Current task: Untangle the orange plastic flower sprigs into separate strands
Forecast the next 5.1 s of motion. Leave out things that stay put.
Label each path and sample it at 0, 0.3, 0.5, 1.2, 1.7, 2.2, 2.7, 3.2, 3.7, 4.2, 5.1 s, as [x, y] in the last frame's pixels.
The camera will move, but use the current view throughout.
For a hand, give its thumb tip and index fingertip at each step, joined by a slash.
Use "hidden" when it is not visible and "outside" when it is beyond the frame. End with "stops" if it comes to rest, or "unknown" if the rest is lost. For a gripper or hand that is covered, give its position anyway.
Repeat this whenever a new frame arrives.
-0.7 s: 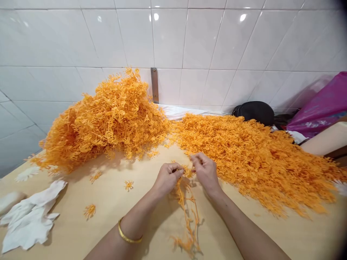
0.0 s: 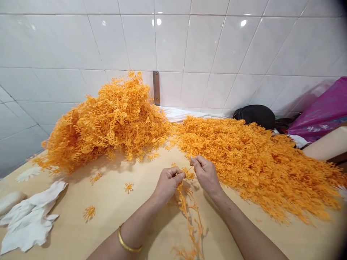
orange plastic flower sprig: [188, 208] [180, 204] [191, 201] [191, 205] [198, 202] [192, 200] [191, 197] [188, 189] [183, 184] [176, 174] [181, 213]
left hand: [188, 173]/[185, 180] [180, 168]/[176, 175] [179, 166]/[176, 173] [179, 166]/[176, 170] [180, 166]/[177, 173] [185, 173]/[183, 174] [180, 168]/[176, 171] [177, 167]/[176, 169] [171, 161]/[168, 163] [178, 165]/[173, 170] [198, 181]/[195, 162]
right hand: [190, 159]/[192, 169] [213, 148]/[211, 156] [190, 160]/[188, 164] [193, 157]/[192, 161] [179, 172]/[188, 179] [183, 166]/[187, 173] [203, 151]/[210, 163] [182, 169]/[193, 177] [194, 161]/[197, 169] [179, 172]/[184, 182] [215, 171]/[214, 179]

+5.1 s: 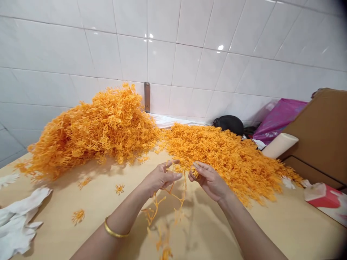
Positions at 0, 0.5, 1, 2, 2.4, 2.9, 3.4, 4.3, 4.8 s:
orange plastic flower sprig: [169, 202] [178, 198] [171, 184] [161, 177] [159, 179] [151, 180] [163, 191] hidden hidden
orange plastic floret cluster: hidden outside outside outside [169, 221] [196, 185] hidden hidden hidden
small orange plastic floret: [166, 252] [176, 239] [181, 212] [181, 212] [181, 212] [181, 212] hidden hidden hidden
left hand: [182, 174]/[181, 161] [193, 176]/[194, 176] [168, 158]/[166, 163] [156, 152]/[156, 156] [156, 150]/[157, 156] [154, 150]/[156, 157] [166, 156]/[166, 161] [127, 190]/[128, 183] [121, 190]/[123, 184]
right hand: [195, 165]/[195, 173] [188, 163]/[193, 173] [196, 173]/[201, 178] outside [173, 215]/[172, 220] [200, 188]/[194, 186] [184, 178]/[181, 176] unknown

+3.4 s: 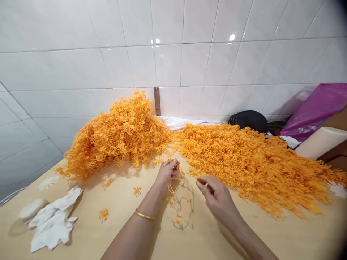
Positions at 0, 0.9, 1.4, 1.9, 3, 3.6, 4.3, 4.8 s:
small orange plastic floret: [137, 191] [137, 190] [137, 190] [178, 170] hidden hidden hidden hidden
small orange plastic floret: [104, 214] [104, 214] [104, 214] [104, 214] [101, 214] [179, 170] stops
left hand: [179, 159]/[179, 164] [143, 193]/[144, 185] [138, 193]/[140, 187] [173, 163]/[174, 161] [97, 213]/[99, 208] [139, 185]/[134, 176] [182, 150]/[180, 151] [164, 148]/[166, 146]

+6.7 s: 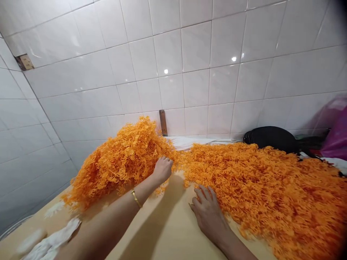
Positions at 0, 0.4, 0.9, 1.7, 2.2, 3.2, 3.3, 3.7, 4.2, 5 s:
tangled heap of orange sprigs: [124, 160] [124, 160] [124, 160] [133, 162] [134, 160] [114, 169] [114, 170] [115, 169] [116, 166] [113, 163]
left hand: [167, 168]/[171, 169] [171, 161]/[173, 164] [182, 210]/[182, 201] [125, 143]/[126, 144] [123, 146]/[120, 140] [127, 151]/[125, 143] [127, 151]/[125, 143] [126, 151]/[124, 141] [120, 149]/[122, 144] [130, 120]/[133, 122]
right hand: [192, 204]/[192, 205] [194, 203]/[194, 203] [196, 199]/[194, 197] [195, 202]/[192, 199] unknown

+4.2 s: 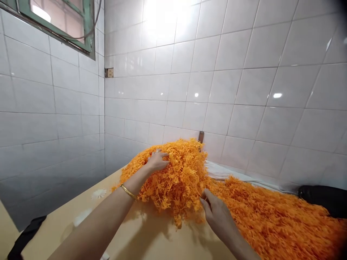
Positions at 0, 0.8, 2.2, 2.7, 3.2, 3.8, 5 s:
orange plastic flower sprig: hidden hidden [305, 189] outside outside outside outside
tangled heap of orange sprigs: [168, 177] [174, 175] hidden [225, 198] stops
left hand: [169, 160]/[168, 155] [184, 136]/[185, 138] unknown
right hand: [202, 197]/[204, 204] [194, 165]/[191, 153] [301, 176]/[298, 182] outside outside outside unknown

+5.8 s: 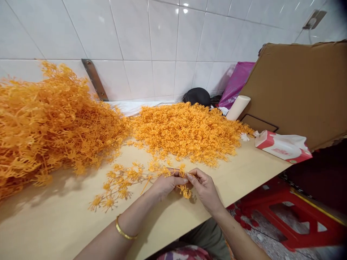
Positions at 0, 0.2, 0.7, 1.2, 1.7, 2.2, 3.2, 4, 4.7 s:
orange plastic flower sprig: [142, 179] [140, 179] [142, 177] [143, 175] [138, 171] [145, 171] [149, 170] [152, 171] [158, 171]
left hand: [189, 181]/[186, 180] [186, 177]/[184, 177] [189, 182]/[188, 180] [178, 167]/[182, 171] [174, 166]/[177, 172] [182, 171]/[183, 174] [185, 178]/[185, 186] [187, 175]/[193, 189] [193, 181]/[196, 200]
right hand: [188, 175]/[187, 179] [188, 169]/[189, 175] [193, 165]/[191, 158] [189, 172]/[189, 170] [192, 161]/[196, 166] [182, 169]/[180, 168] [185, 163]/[180, 163] unknown

